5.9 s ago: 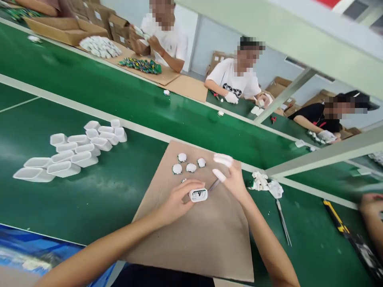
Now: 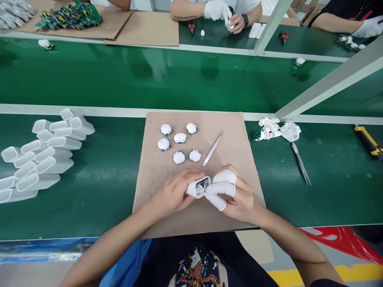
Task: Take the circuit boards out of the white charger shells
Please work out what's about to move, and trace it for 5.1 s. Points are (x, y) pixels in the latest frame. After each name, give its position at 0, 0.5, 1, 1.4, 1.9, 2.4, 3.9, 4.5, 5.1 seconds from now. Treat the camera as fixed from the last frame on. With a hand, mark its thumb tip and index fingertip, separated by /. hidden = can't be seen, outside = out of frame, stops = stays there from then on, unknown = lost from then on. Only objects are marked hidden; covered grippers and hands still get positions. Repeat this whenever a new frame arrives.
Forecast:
white charger shell with circuit board: (198, 187) (200, 190) (202, 188) (197, 185) (195, 186) (192, 175) (238, 98) stops
white charger shell: (81, 126) (81, 126) (81, 126) (81, 126) (81, 126) (81, 126) (165, 143) (196, 164) (204, 190)
green circuit board with white top: (191, 128) (191, 128) (191, 128) (191, 128) (191, 128) (191, 128) (211, 149) (227, 166) (214, 198)
left hand: (199, 191)/(204, 175) (197, 191)/(206, 180) (199, 188)/(205, 180) (202, 187)/(204, 178) (201, 186)/(203, 180) (192, 175)/(191, 160) (151, 147)/(149, 141) (196, 177)/(195, 156) (203, 191)/(217, 172)
right hand: (209, 191)/(207, 195) (208, 201)/(204, 204) (207, 198)/(206, 204) (213, 185)/(208, 181) (203, 187)/(200, 183) (202, 174)/(196, 162) (209, 158)/(205, 140) (231, 178)/(229, 154) (212, 211)/(215, 194)

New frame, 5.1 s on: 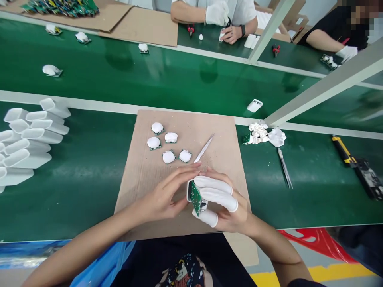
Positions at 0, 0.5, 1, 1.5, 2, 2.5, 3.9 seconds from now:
white charger shell: (191, 191) (191, 189) (193, 183) (195, 180) (196, 180) (195, 175) (194, 133)
green circuit board with white top: (198, 198) (197, 195) (197, 188) (195, 182) (195, 183) (195, 176) hidden
left hand: (189, 191)/(203, 172) (188, 192)/(202, 169) (191, 191)/(195, 167) (190, 186)/(195, 163) (185, 180)/(201, 169) (189, 178)/(197, 165) (176, 157)/(175, 140)
right hand: (196, 211)/(199, 193) (194, 206)/(198, 188) (194, 198)/(198, 181) (194, 195)/(204, 158) (192, 191)/(195, 163) (205, 175)/(199, 171) (195, 133)/(197, 123)

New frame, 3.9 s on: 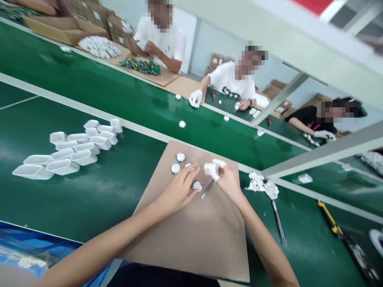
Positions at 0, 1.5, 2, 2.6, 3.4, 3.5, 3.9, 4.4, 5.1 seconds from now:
white charger shell: (211, 169) (282, 183) stops
white charger shell: (116, 125) (192, 175) (204, 201) (205, 202) (204, 211) (204, 210) (205, 209) (205, 207) (208, 206)
green circuit board with white top: (183, 124) (218, 183) (227, 192) (223, 191) (212, 215) (212, 215) (212, 212) (212, 209) (208, 207)
left hand: (195, 185)/(200, 171) (202, 183)/(195, 172) (206, 206)/(210, 189) (202, 205)/(211, 191) (204, 214)/(214, 197) (203, 214)/(214, 196) (203, 213)/(214, 196) (206, 213)/(214, 195) (204, 206)/(215, 197)
right hand: (210, 168)/(213, 161) (221, 181)/(215, 172) (227, 192)/(222, 183) (224, 193)/(220, 181) (206, 227)/(215, 207) (207, 226)/(215, 207) (206, 224)/(216, 204) (207, 218)/(217, 199) (207, 212)/(208, 189)

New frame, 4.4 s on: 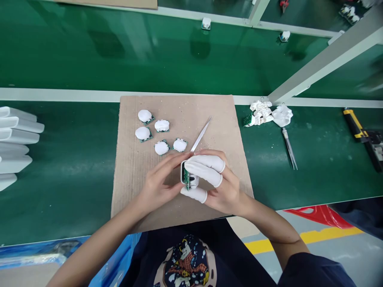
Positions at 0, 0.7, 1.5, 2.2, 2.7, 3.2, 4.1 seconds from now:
green circuit board with white top: (189, 177) (185, 175) (186, 169) (189, 168) hidden hidden hidden
left hand: (189, 178)/(191, 155) (186, 170)/(191, 159) (184, 169)/(188, 154) (182, 169)/(188, 158) (184, 169)/(190, 162) (186, 171)/(191, 162) (187, 171)/(190, 161)
right hand: (185, 189)/(186, 166) (185, 181)/(182, 150) (192, 169)/(187, 165) (199, 171)/(185, 166) (197, 167)/(188, 166) stops

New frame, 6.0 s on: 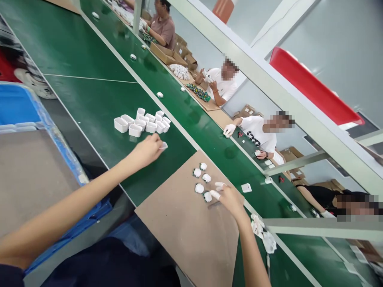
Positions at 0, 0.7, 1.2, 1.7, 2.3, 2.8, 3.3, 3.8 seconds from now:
white charger shell: (163, 146) (187, 194) (218, 194) (218, 215) (217, 215) (217, 214) stops
green circuit board with white top: (208, 197) (208, 198) (223, 204) (229, 219) (223, 217) (223, 214) (217, 214) (219, 214)
left hand: (162, 149)/(161, 150) (186, 201)/(189, 189) (214, 199)/(224, 191) (211, 218)/(227, 209) (209, 217)/(228, 209) (212, 218)/(229, 209) (211, 212)/(228, 206) (210, 212)/(230, 205)
right hand: (214, 190)/(215, 185) (207, 205)/(205, 204) (229, 206)/(225, 199) (220, 227)/(238, 214) (216, 223)/(230, 210) (217, 219)/(229, 209) (218, 216)/(227, 201) (216, 213)/(221, 203)

